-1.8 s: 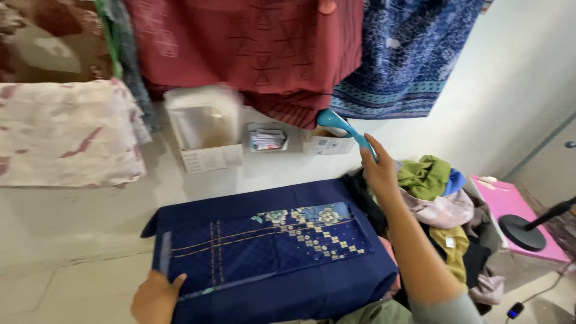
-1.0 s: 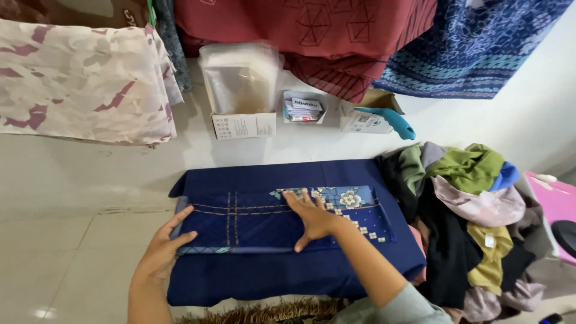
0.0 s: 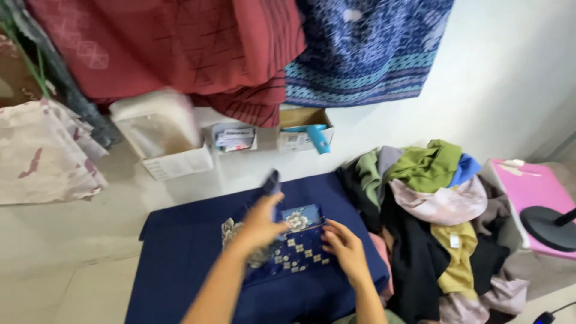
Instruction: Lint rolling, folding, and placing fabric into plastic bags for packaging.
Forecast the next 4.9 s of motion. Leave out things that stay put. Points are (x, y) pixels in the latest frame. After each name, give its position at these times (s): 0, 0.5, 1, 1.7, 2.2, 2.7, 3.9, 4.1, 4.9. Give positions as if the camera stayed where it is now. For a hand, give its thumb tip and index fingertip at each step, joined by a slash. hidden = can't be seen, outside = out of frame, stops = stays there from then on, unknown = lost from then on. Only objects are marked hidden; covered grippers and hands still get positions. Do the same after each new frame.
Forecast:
navy floral scarf: (275, 241) (280, 238) (279, 241) (279, 245) (236, 259) (236, 252) (243, 242) (240, 243) (257, 267)
left hand: (288, 225)/(282, 195) (327, 245)/(329, 218) (242, 231)/(252, 225) (227, 234)/(231, 234) (192, 196)/(191, 191) (207, 290)/(206, 300) (208, 241)/(207, 249) (217, 232)/(206, 240) (227, 290)/(234, 278)
right hand: (328, 235)/(327, 222) (342, 231)/(338, 228) (319, 241)/(319, 244) (252, 272)/(255, 274) (278, 179)/(275, 184) (298, 266)/(284, 261) (271, 218)/(276, 220) (258, 220)/(275, 214) (305, 282)/(283, 272)

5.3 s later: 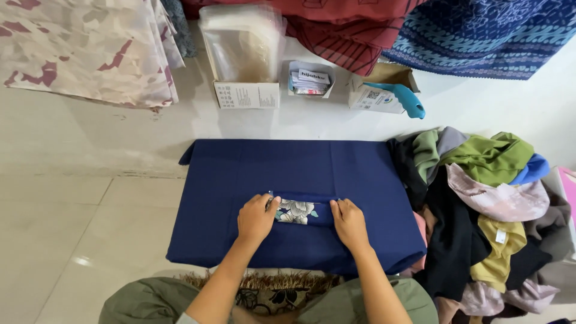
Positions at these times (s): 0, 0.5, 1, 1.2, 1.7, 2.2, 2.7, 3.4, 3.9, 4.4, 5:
navy floral scarf: (303, 212) (297, 208) (296, 217) (309, 223) (336, 207) (338, 211) (341, 225) stops
clear plastic bag: hidden hidden hidden hidden hidden (250, 50) (265, 167) (251, 205) (264, 205) (241, 204) (244, 205)
left hand: (280, 199)/(273, 204) (279, 193)/(268, 187) (289, 190)/(286, 191) (314, 186)/(309, 191) (244, 53)/(240, 36) (227, 21)/(228, 19) (285, 195)/(281, 201) (266, 222)/(256, 210) (236, 217)/(251, 207) (260, 235)/(264, 222) (268, 199)/(271, 194)
right hand: (332, 202)/(334, 213) (292, 198)/(293, 183) (298, 219)/(298, 195) (312, 231)/(305, 206) (340, 211)/(338, 190) (340, 214)/(337, 192) stops

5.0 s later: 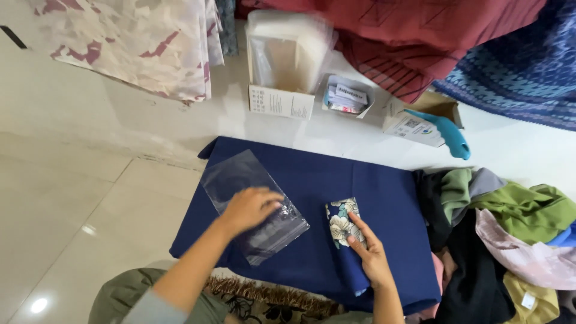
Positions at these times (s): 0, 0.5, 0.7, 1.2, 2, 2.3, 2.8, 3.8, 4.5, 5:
navy floral scarf: (347, 245) (350, 242) (351, 244) (349, 245) (321, 256) (314, 252) (297, 246) (288, 237) (295, 234) (292, 233)
clear plastic bag: (255, 205) (274, 186) (284, 184) (261, 206) (257, 204) (254, 204) (247, 207) (246, 210) (257, 209) (258, 210)
left hand: (280, 204)/(284, 199) (289, 165)/(288, 166) (292, 187)/(287, 186) (268, 248)/(254, 235) (289, 221)/(291, 221) (289, 216)/(292, 214) (278, 223)/(284, 222) (275, 222)/(286, 220) (264, 206)/(274, 204) (266, 209)/(276, 205)
right hand: (348, 237)/(350, 214) (351, 234)/(352, 211) (352, 236)/(352, 212) (351, 236)/(352, 213) (320, 249)/(309, 230) (315, 252)/(294, 234) (298, 242)/(297, 204) (300, 239)/(284, 205) (291, 266)/(293, 228) (303, 268)/(303, 251)

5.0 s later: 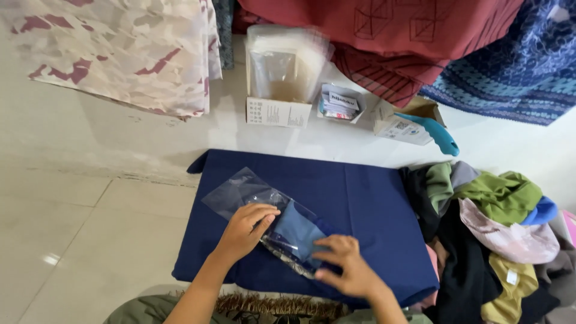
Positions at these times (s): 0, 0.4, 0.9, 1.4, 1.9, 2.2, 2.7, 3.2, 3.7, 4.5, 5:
navy floral scarf: (299, 238) (302, 234) (288, 228) (276, 228) (246, 209) (236, 203) (236, 201) (245, 213) (273, 228) (261, 228) (287, 197)
clear plastic bag: (264, 219) (263, 214) (251, 214) (255, 215) (253, 210) (252, 208) (253, 212) (261, 217) (284, 228) (277, 230) (303, 197)
left hand: (272, 217)/(280, 213) (299, 248)/(304, 227) (289, 246)/(289, 227) (290, 241)/(291, 221) (286, 240)/(290, 218) (285, 239)/(288, 215) (258, 216)/(260, 197) (270, 216)/(269, 199) (269, 220)/(266, 198) (242, 198)/(229, 184) (251, 201)/(236, 167)
right hand: (314, 272)/(310, 255) (305, 270)/(292, 247) (289, 273)/(279, 246) (298, 269)/(285, 249) (270, 251)/(266, 223) (257, 240)/(256, 212) (262, 246)/(251, 229) (281, 253)/(266, 241) (315, 233)/(320, 213) (328, 216)/(341, 203) (372, 204)/(374, 203)

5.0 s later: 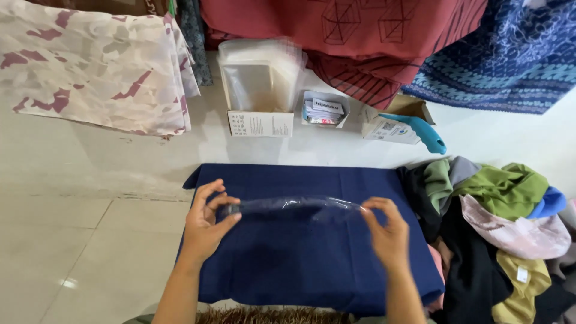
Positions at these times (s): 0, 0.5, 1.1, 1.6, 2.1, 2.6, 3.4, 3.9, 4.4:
navy floral scarf: (279, 208) (280, 235) stops
clear plastic bag: (295, 206) (296, 235) stops
white hijabku label card: (327, 106) (327, 106) (320, 106) (344, 132) (372, 225) (344, 239) (329, 231) (330, 233) (325, 232)
left hand: (238, 216)/(221, 182) (229, 224)/(231, 204) (219, 207)/(224, 198) (215, 206)/(220, 197) (265, 237)/(267, 227) (277, 251)/(279, 238) stops
right hand: (364, 209)/(365, 208) (387, 246)/(384, 239) (336, 123)/(332, 116) (345, 142)/(347, 128) (376, 229)/(371, 227) (347, 243)/(350, 231) (331, 235)/(340, 226) (333, 237)/(337, 221) (325, 240)/(325, 228)

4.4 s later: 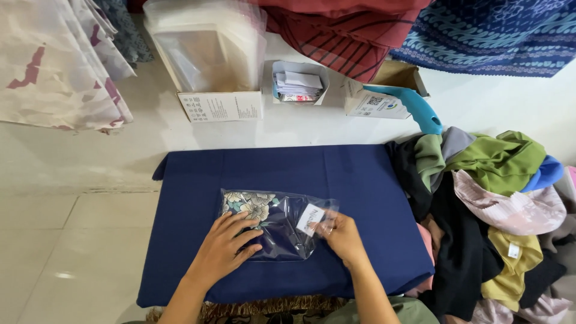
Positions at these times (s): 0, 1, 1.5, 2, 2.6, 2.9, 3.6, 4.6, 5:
white hijabku label card: (311, 219) (311, 219) (303, 220) (295, 216) (292, 219) (291, 216) (275, 222) (266, 226) (264, 227)
right hand: (311, 226)/(311, 213) (314, 216)/(318, 224) (306, 223)/(307, 229) (294, 211)/(301, 225) (295, 215)/(301, 225) (295, 215)/(302, 225) (281, 221)/(281, 222) (281, 231)/(284, 223) (280, 239)/(279, 231)

